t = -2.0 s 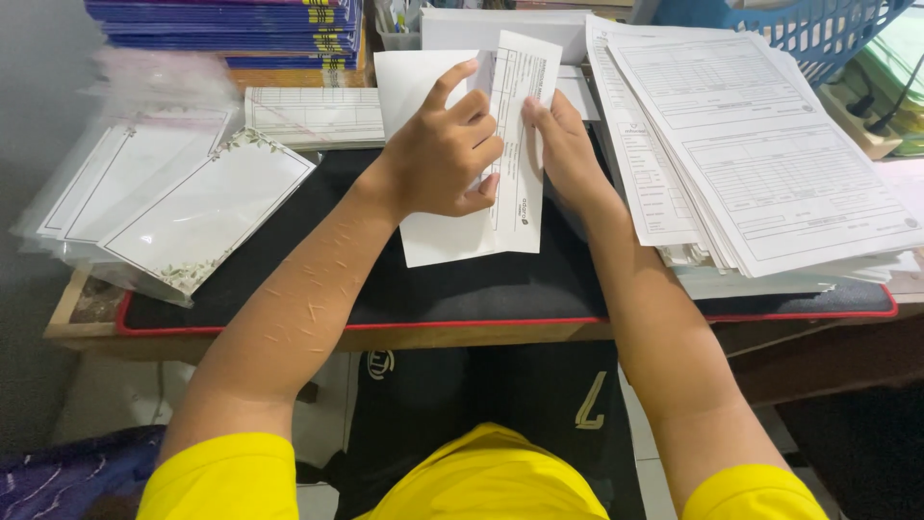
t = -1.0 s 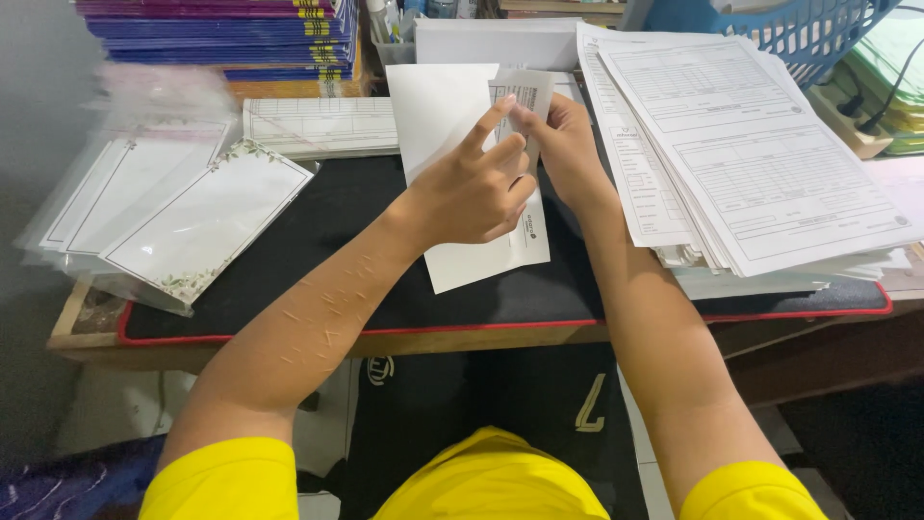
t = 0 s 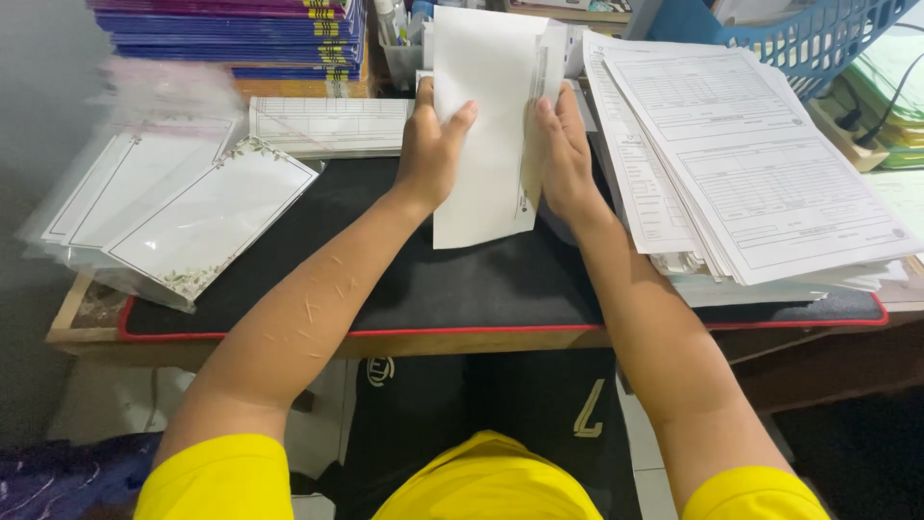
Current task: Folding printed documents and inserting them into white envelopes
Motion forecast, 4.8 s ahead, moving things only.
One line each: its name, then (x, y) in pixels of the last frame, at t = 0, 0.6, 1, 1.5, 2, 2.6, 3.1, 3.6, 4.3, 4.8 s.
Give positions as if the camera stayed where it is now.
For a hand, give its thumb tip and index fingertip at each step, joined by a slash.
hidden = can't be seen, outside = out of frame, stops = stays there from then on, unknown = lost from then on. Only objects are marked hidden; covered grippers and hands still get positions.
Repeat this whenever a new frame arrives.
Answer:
white envelope: (488, 127) (460, 100) (481, 88) (493, 81) (501, 72) (509, 69) (498, 66) (496, 68) (482, 96) (487, 119)
folded printed document: (533, 127) (507, 106) hidden hidden hidden hidden hidden hidden hidden hidden
left hand: (472, 103)/(464, 79) (412, 61)/(418, 65) (445, 78)/(432, 61) (441, 84)/(431, 64) (472, 106)/(459, 72) (479, 111)/(466, 75) (468, 101)/(457, 67) (472, 106)/(458, 67) (474, 121)/(460, 76) (369, 36)/outside
right hand: (543, 100)/(528, 87) (510, 128)/(514, 140) (507, 127)/(519, 141) (510, 132)/(512, 131) (514, 127)/(519, 125) (504, 142)/(506, 137) (507, 136)/(540, 76) (508, 132)/(523, 90) (536, 124)/(519, 88) (558, 100)/(544, 100)

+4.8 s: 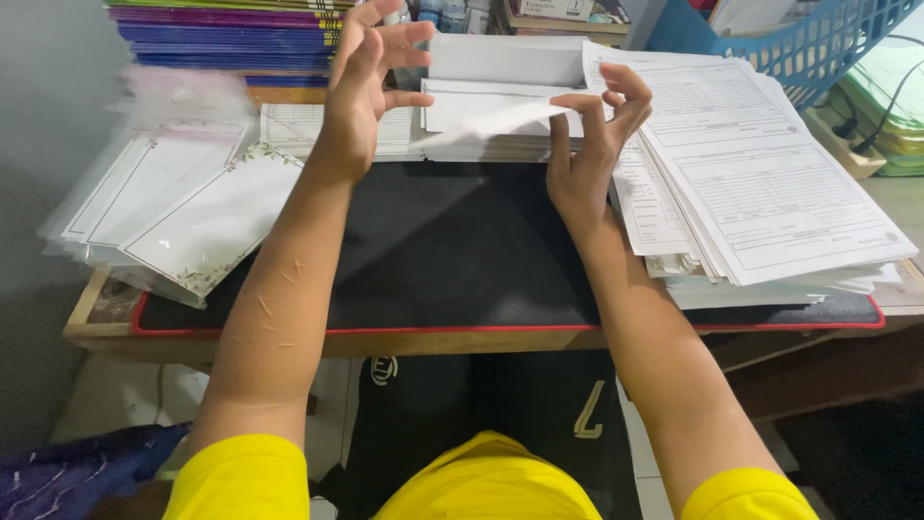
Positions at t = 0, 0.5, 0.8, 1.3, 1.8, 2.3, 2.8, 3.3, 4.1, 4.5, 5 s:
white envelope: (494, 124) (506, 159) (487, 103) (482, 94) (494, 106) (501, 110) stops
left hand: (384, 46)/(406, 12) (418, 65)/(423, 53) (411, 87)/(395, 70) (427, 106)/(407, 77) (453, 135)/(438, 100) (467, 145)/(444, 102) (459, 130)/(450, 94) (472, 142)/(462, 102) (472, 150)/(467, 109) (473, 159)/(467, 113) (474, 165)/(466, 111)
right hand: (562, 106)/(549, 106) (508, 147)/(521, 130) (539, 108)/(561, 83) (537, 123)/(547, 101) (544, 126)/(544, 117) (533, 132)/(544, 122) (536, 129)/(565, 113) (544, 128)/(564, 106) (541, 129)/(563, 105) (538, 128)/(559, 108) (532, 133)/(557, 111)

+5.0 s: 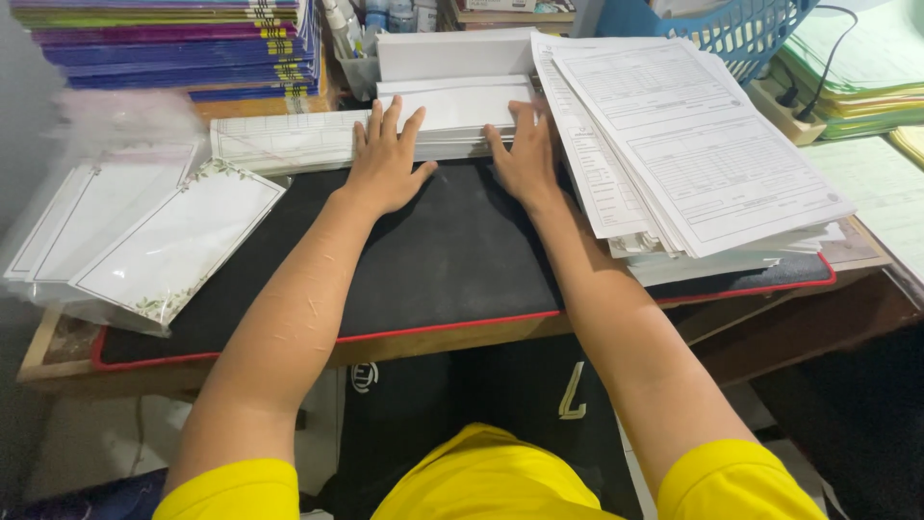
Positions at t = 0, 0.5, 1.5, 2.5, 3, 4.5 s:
left hand: (435, 162)/(421, 108) (453, 148)/(438, 89) (462, 121)/(445, 94) unknown
right hand: (490, 125)/(512, 101) (453, 157)/(451, 107) (445, 152)/(464, 96) (446, 153)/(497, 95) (450, 147)/(499, 90) (442, 149)/(498, 86)

